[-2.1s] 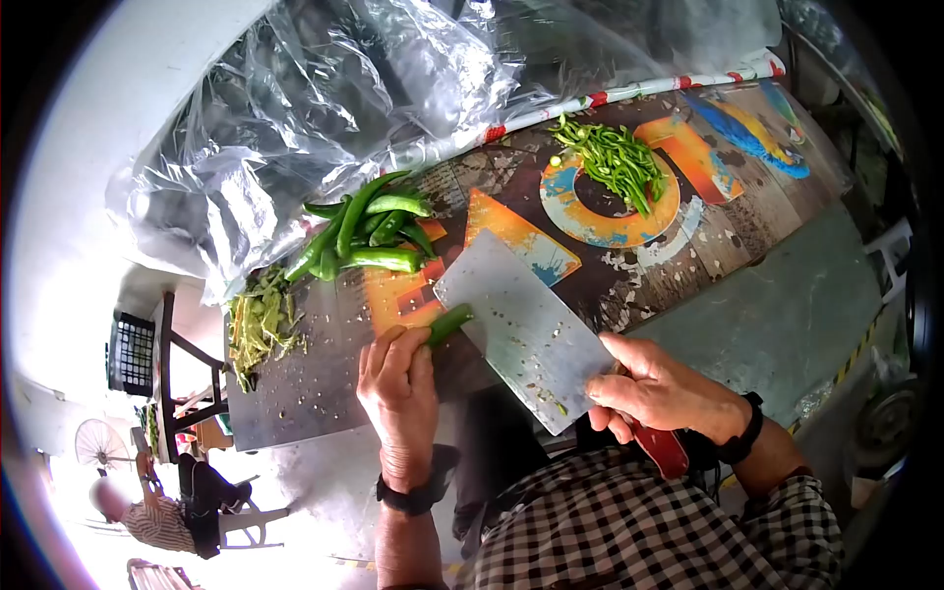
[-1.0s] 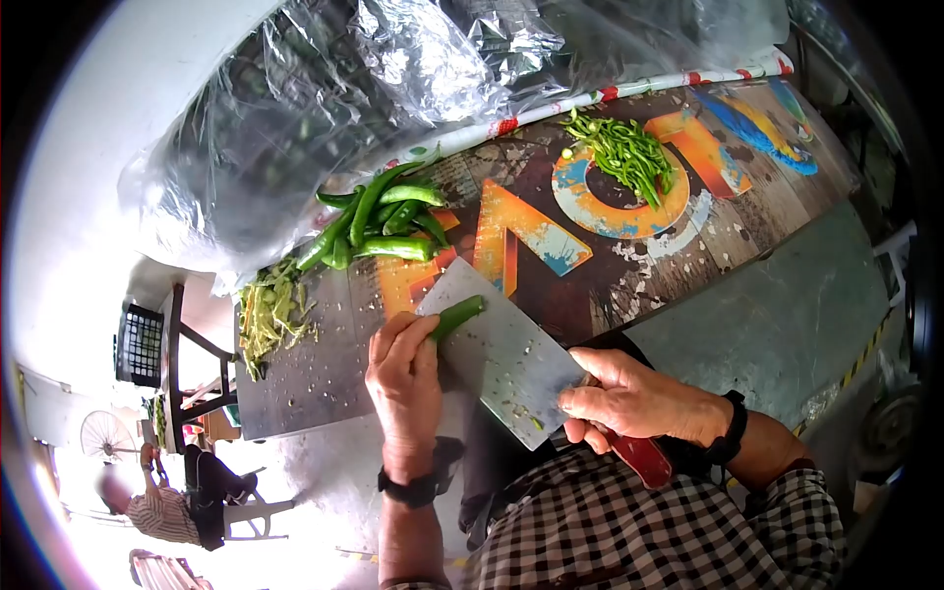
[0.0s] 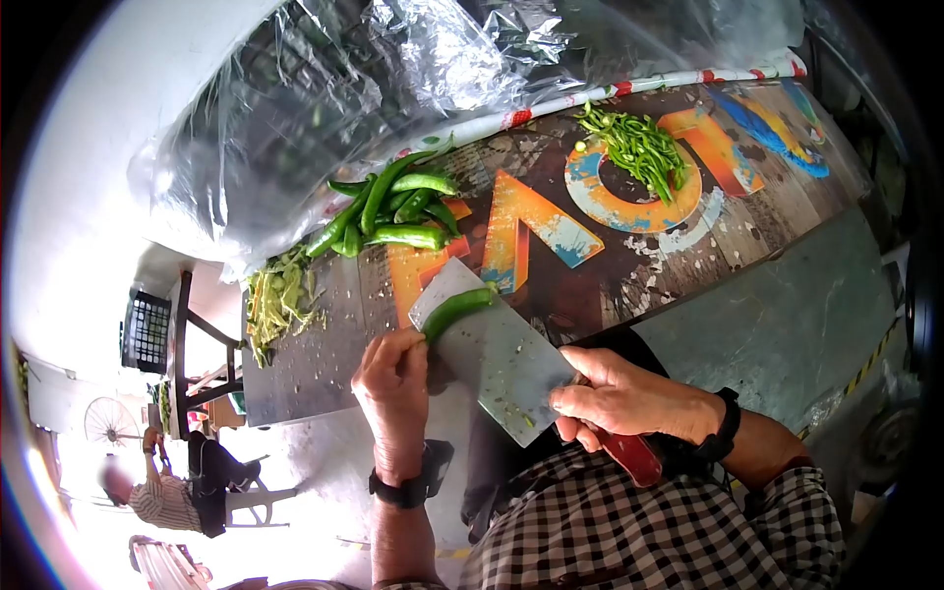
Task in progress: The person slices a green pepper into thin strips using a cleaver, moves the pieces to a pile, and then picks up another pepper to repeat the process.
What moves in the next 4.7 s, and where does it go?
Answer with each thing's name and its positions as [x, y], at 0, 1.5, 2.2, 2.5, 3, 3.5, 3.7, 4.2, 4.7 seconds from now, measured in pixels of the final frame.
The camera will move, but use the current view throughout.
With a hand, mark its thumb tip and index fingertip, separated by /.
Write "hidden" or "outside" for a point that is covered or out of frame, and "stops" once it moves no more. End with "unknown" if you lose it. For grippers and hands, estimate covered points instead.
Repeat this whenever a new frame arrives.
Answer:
steel cleaver with red handle: [497, 354] [480, 372] [574, 247] [576, 203] [565, 252] [575, 269] [584, 289] [588, 298] [571, 291]
curved green pepper half: [454, 310] [375, 287] [378, 305] stops
left hand: [416, 344]/[416, 337] [365, 333]/[363, 319] [446, 331]/[447, 317] [451, 342]/[451, 326] [443, 336]/[445, 320] [461, 349]/[452, 327] stops
right hand: [552, 397]/[534, 388] [541, 407]/[533, 398] [652, 315]/[631, 283] [685, 263]/[664, 231] [676, 268]/[688, 248] [679, 305]/[674, 286] [687, 324]/[686, 310] [681, 335]/[687, 329] [658, 310]/[686, 313]

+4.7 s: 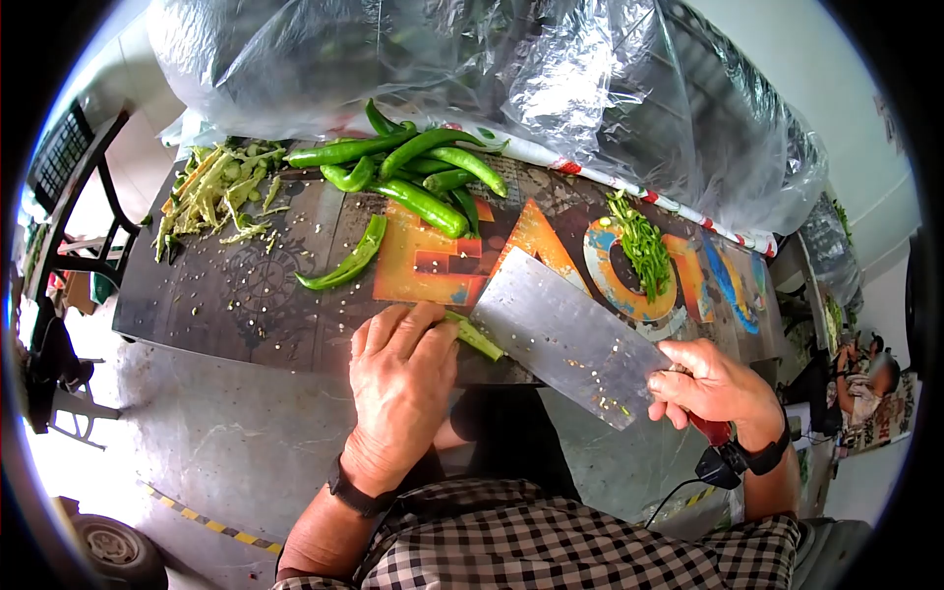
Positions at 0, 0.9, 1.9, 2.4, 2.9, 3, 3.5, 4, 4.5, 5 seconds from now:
steel cleaver with red handle: [571, 338] [555, 368] [563, 365] [564, 364] [574, 350] [571, 350] [587, 355] [595, 286] [546, 309] [546, 313]
green pepper half: [472, 335] [473, 346] [469, 331] [468, 326] [497, 325] [485, 319] [438, 298] [529, 326] [510, 320] [521, 327]
left hand: [444, 344]/[452, 325] [449, 342]/[456, 324] [448, 371]/[460, 363] [405, 357]/[417, 341] [471, 313]/[500, 277] [455, 313]/[469, 291] [398, 292]/[401, 263] [497, 353]/[525, 324] [510, 372]/[532, 339] [511, 386]/[536, 340]
right hand: [648, 380]/[660, 390] [631, 396]/[610, 399] [635, 399]/[619, 403] [637, 402]/[615, 402] [656, 390]/[629, 377] [657, 391]/[630, 370] [658, 399]/[641, 383] [664, 342]/[674, 330] [634, 350]/[637, 338] [631, 353]/[640, 344]

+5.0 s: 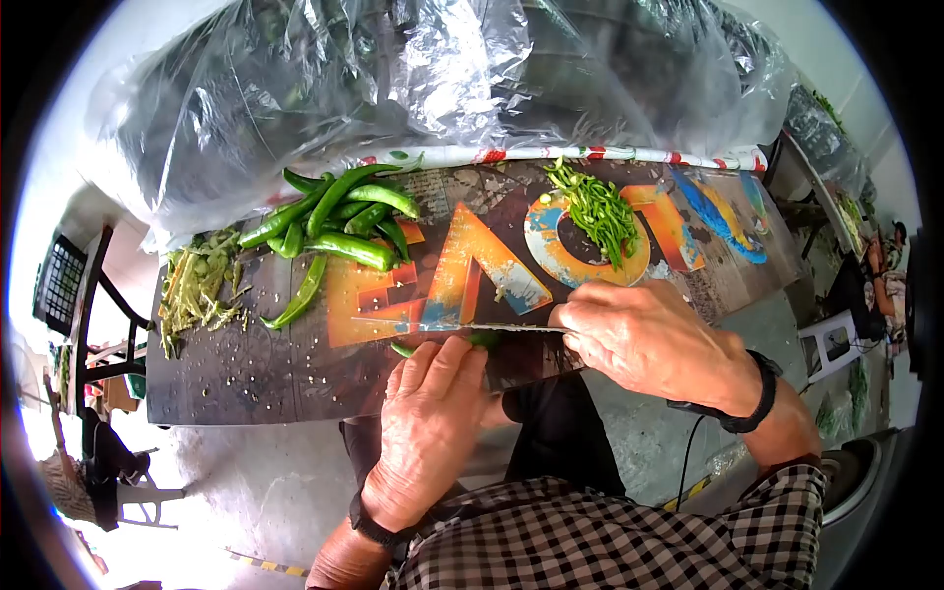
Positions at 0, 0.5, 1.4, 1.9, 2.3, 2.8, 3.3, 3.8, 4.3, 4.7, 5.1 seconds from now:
steel cleaver with red handle: [468, 326] [460, 339] [414, 327] [450, 333] [417, 321] [463, 307] [462, 314] [445, 325] [430, 326] [477, 322] [456, 332]
right hand: [576, 343]/[583, 332] [576, 347]/[585, 338] [531, 347]/[534, 332] [563, 355]/[573, 345] [531, 344]/[539, 333] [570, 343]/[583, 333] [570, 347]/[580, 335] [555, 361]/[564, 346] [541, 357]/[542, 347] [579, 357]/[594, 350] [565, 362]/[580, 358]

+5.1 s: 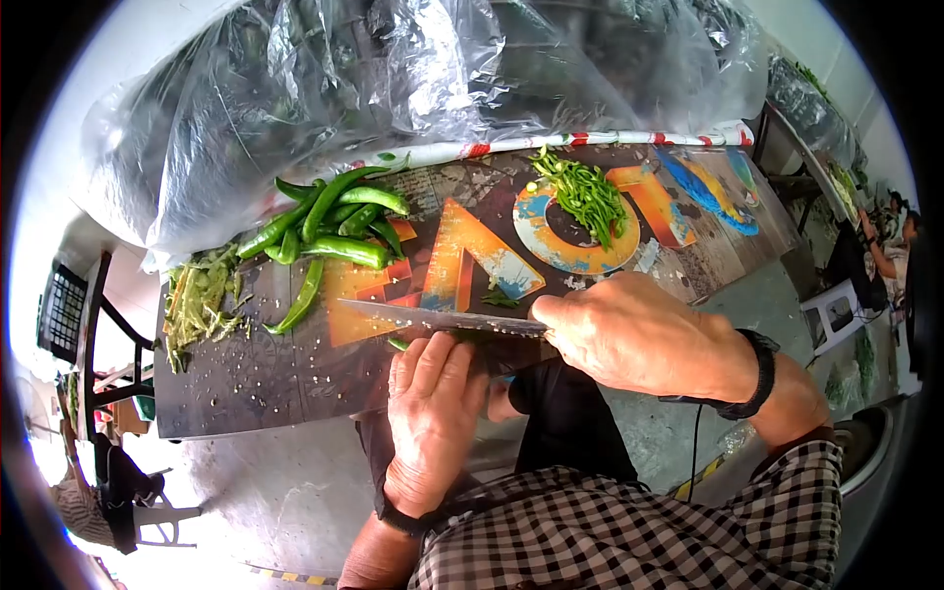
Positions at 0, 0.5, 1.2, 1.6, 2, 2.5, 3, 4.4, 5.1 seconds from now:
steel cleaver with red handle: [450, 319] [451, 304] [451, 320] [450, 330] [418, 325] [500, 307] [447, 329] [443, 315] [397, 321]
left hand: [474, 377]/[464, 344] [473, 380]/[467, 346] [475, 379]/[465, 348] [471, 379]/[463, 347] [470, 376]/[463, 345] [470, 378]/[465, 345] [463, 380]/[462, 352] [432, 377]/[436, 358] [432, 367]/[439, 346]
right hand: [559, 340]/[574, 335] [549, 327]/[552, 321] [564, 345]/[575, 335] [565, 361]/[572, 341] [542, 351]/[540, 333] [602, 334]/[607, 330] [563, 351]/[572, 343] [556, 337]/[568, 328] [518, 346]/[525, 336]

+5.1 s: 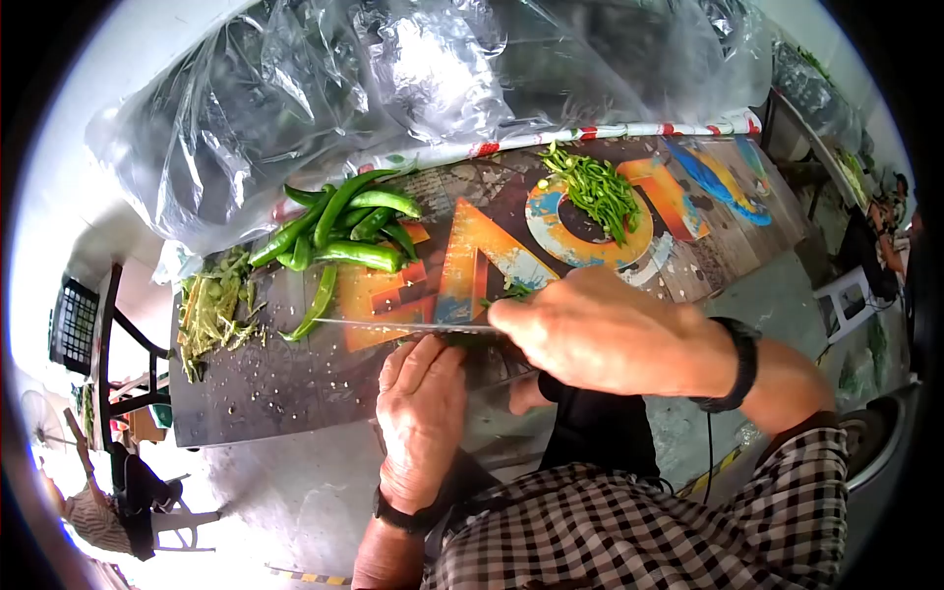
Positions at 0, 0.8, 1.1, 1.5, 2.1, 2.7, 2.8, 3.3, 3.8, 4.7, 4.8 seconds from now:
steel cleaver with red handle: [413, 326] [439, 320] [436, 323] [413, 313] [457, 299] [401, 332] [374, 327] [430, 316] [366, 327] [423, 325] [421, 330]
green pepper half: [457, 339] [460, 338] [457, 338] [456, 336] [461, 338] [450, 341] [451, 340] [454, 340] [447, 343] [432, 349] [435, 347]
left hand: [449, 369]/[456, 348] [449, 368]/[455, 347] [451, 369]/[456, 346] [452, 367]/[456, 347] [453, 367]/[455, 348] [447, 366]/[452, 347] [452, 365]/[453, 343] [450, 369]/[452, 349] [449, 368]/[451, 348] [431, 386]/[436, 363] [430, 384]/[435, 360]
right hand: [536, 347]/[542, 337] [558, 352]/[561, 338] [553, 350]/[559, 336] [512, 341]/[518, 331] [567, 322]/[570, 317] [519, 356]/[519, 341] [487, 344]/[488, 331] [545, 334]/[551, 327] [479, 343]/[478, 332] [535, 341]/[546, 337] [532, 344]/[545, 338]

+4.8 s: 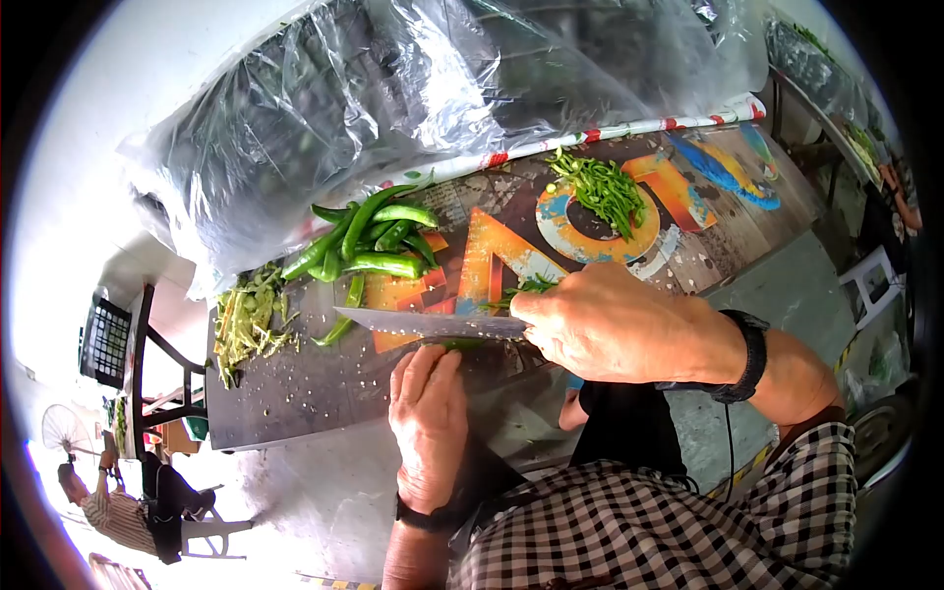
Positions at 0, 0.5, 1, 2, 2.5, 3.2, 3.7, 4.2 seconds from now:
steel cleaver with red handle: [437, 324] [427, 326] [394, 332] [422, 337] [395, 343] [425, 332] [423, 316] [455, 341]
left hand: [451, 378]/[454, 355] [450, 375]/[451, 355] [449, 372]/[452, 352] [447, 374]/[449, 354] [448, 373]/[450, 353] [447, 374]/[448, 356] [448, 374]/[448, 354] [417, 380]/[417, 367]
right hand: [537, 334]/[551, 329] [531, 340]/[547, 332] [501, 362]/[502, 336] [524, 348]/[533, 337] [503, 390]/[501, 339] [523, 334]/[536, 333] [512, 318]/[522, 317] [553, 348]/[567, 340]

